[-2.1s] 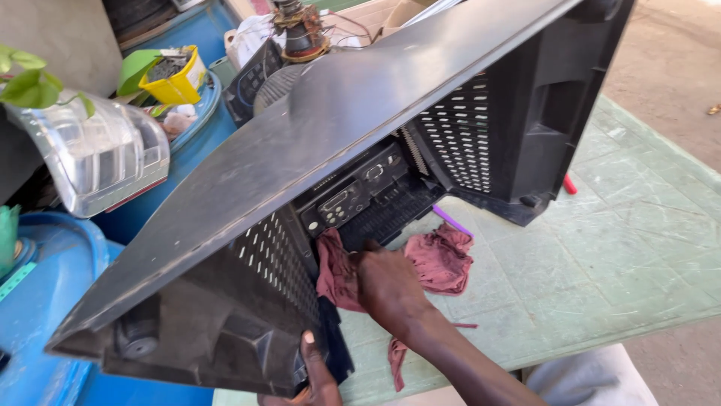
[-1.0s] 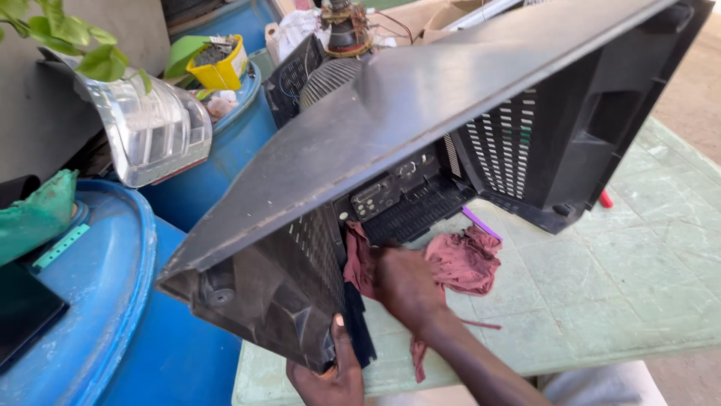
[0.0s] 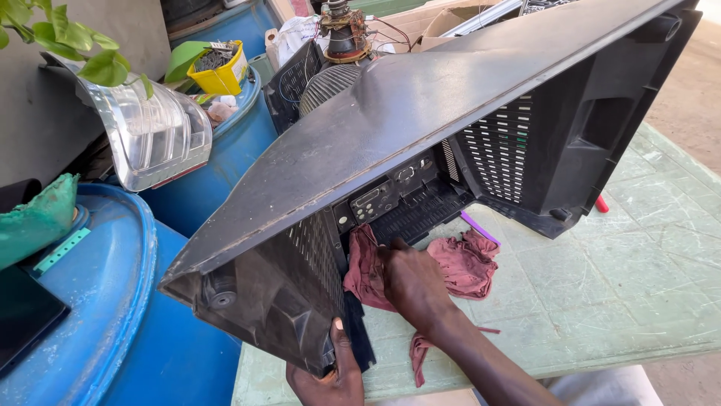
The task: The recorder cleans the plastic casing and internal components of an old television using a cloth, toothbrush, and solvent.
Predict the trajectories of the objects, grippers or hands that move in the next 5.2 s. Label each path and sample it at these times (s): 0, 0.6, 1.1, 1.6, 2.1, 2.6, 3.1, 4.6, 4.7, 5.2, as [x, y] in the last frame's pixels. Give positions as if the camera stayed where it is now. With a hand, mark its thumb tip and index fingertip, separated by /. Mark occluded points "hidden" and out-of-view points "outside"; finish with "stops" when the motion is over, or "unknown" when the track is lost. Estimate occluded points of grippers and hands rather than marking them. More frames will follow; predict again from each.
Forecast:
black plastic TV back casing: [394, 175] [400, 172] [401, 170] [401, 174] [398, 169] [409, 167] [412, 164] [410, 169] stops
dusty red cloth: [422, 273] [420, 274] [421, 280] [418, 280] [405, 285] [408, 279] [409, 283] [406, 276] [405, 275] [412, 270]
clear-handled screwdriver: hidden hidden [387, 265] [385, 265] [388, 258] [392, 251] [396, 245] [427, 233] [431, 233] [449, 232]
left hand: [340, 329]/[311, 330] [341, 323]/[330, 318] [343, 326]/[336, 318] [339, 327]/[331, 318] [339, 323]/[328, 315] [340, 322]/[325, 313] [341, 324]/[333, 316] [340, 324]/[321, 314] [341, 324]/[321, 318] [340, 325]/[325, 317]
right hand: [394, 273]/[381, 260] [385, 282]/[373, 260] [378, 258]/[373, 249] [373, 265]/[367, 252] [425, 249]/[407, 238] [434, 245]/[408, 231] [404, 257]/[403, 257] [434, 240]/[413, 222] [432, 249]/[415, 229] [464, 245]/[464, 249]

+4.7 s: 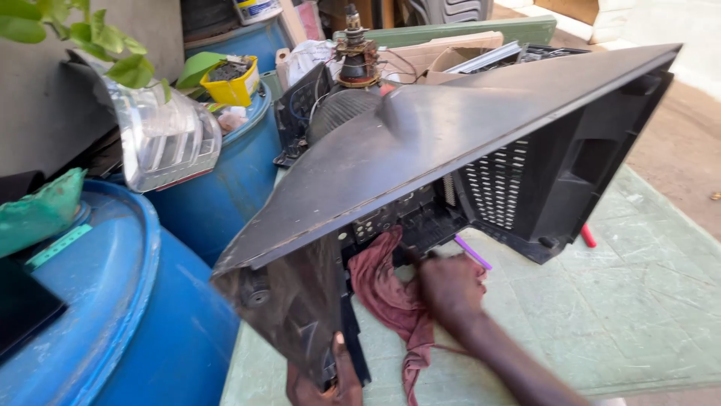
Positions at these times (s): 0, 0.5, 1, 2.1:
dusty red cloth: [402, 293] [408, 288] [416, 286] [414, 282]
clear-handled screwdriver: [429, 253] [446, 253] [445, 239] [446, 238]
left hand: [337, 339]/[317, 333] [336, 341]/[321, 332] [338, 337]/[322, 331] [343, 345]/[332, 340]
right hand: [430, 269]/[413, 248] [460, 267]/[460, 270] [444, 251]/[453, 254] [437, 258]/[439, 227]

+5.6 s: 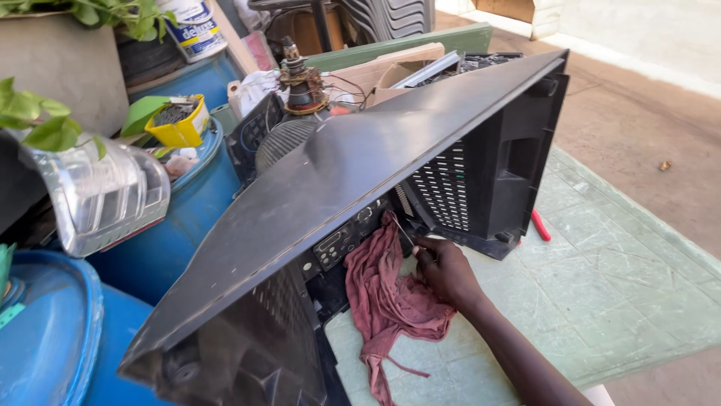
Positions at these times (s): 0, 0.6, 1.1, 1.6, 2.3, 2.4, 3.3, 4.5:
black plastic TV back casing: hidden [348, 195] [356, 201] [364, 196] [352, 206] [356, 204] [357, 205] [372, 193]
dusty red cloth: [389, 293] [383, 285] [384, 282] [385, 283] [378, 287] [379, 285] [375, 284] [376, 298]
clear-handled screwdriver: [415, 248] [487, 279] stops
right hand: [417, 250]/[410, 240] [413, 253]/[420, 233] [388, 201]/[392, 197] [384, 201]/[380, 194] [363, 215]/[369, 194] [365, 213]/[373, 192] [357, 224]/[359, 222] [342, 234]/[345, 227]

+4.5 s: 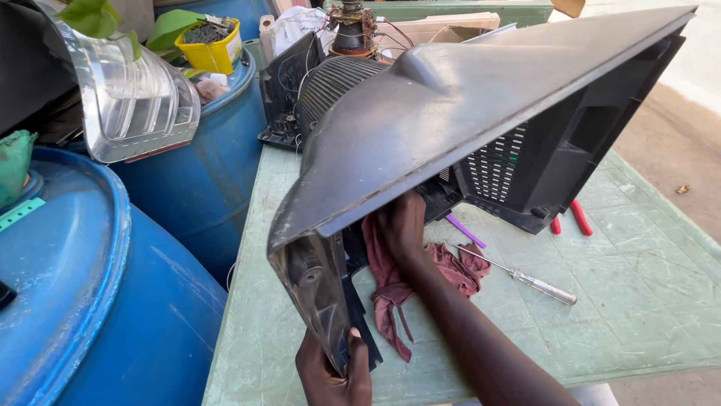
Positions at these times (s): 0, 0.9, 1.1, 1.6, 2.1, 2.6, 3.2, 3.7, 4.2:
black plastic TV back casing: [434, 164] [432, 162] [414, 158] [422, 164] [412, 156] [402, 172] [423, 169] [427, 161] [444, 171]
dusty red cloth: [406, 273] [413, 244] [395, 233] [396, 238] [382, 237] [403, 243] [407, 243] [405, 241] [420, 249]
right hand: [382, 203]/[385, 197] [379, 176]/[383, 157] [373, 179]/[374, 154] [380, 188]/[379, 162] [347, 178]/[349, 156] [394, 169]/[388, 153] [378, 180]/[378, 155] [374, 182]/[376, 162] [399, 190]/[399, 175]

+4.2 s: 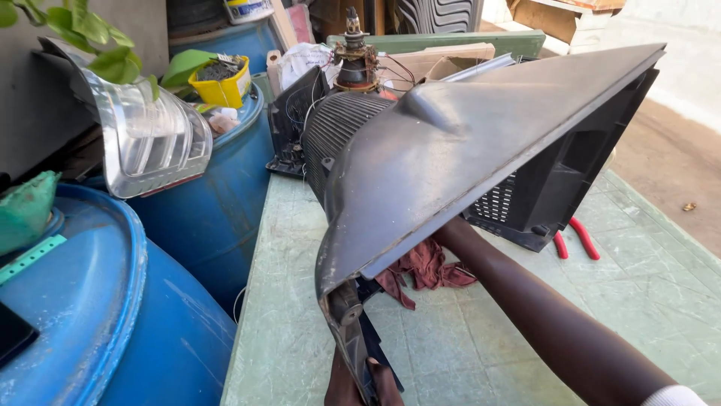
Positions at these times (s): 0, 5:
dusty red cloth: [422, 268] [462, 374]
right hand: [401, 209]/[401, 195] [449, 285]/[434, 282]

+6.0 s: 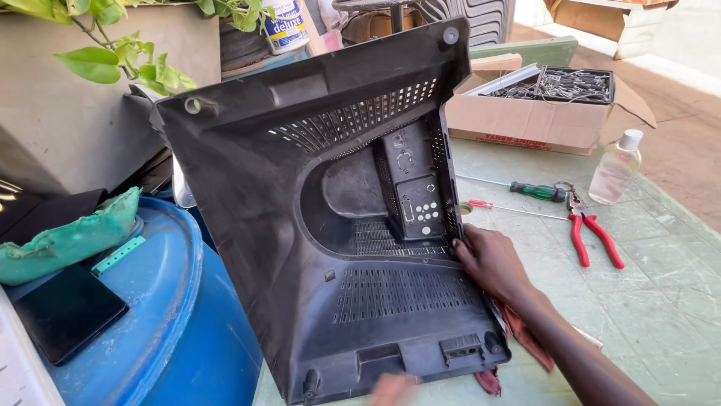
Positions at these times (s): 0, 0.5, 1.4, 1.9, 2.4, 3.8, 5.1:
black plastic TV back casing: [344, 214] [343, 213] [367, 217] [342, 216] [340, 214] [337, 223] [340, 223]
dusty red cloth: [513, 333] [450, 265] [439, 316] [432, 308] [425, 293] [408, 344] [429, 350]
left hand: [306, 375]/[271, 369] [293, 342]/[271, 328] [288, 356]/[275, 345] [290, 348]/[264, 332] [282, 344]/[268, 324] [282, 338]/[268, 322] [288, 334]/[279, 317]
right hand: [457, 244]/[465, 242] [383, 177]/[372, 166] [373, 272]/[364, 245] [374, 289]/[345, 257] [353, 242]/[363, 226] [397, 340]/[361, 317] [389, 403]/[345, 379]

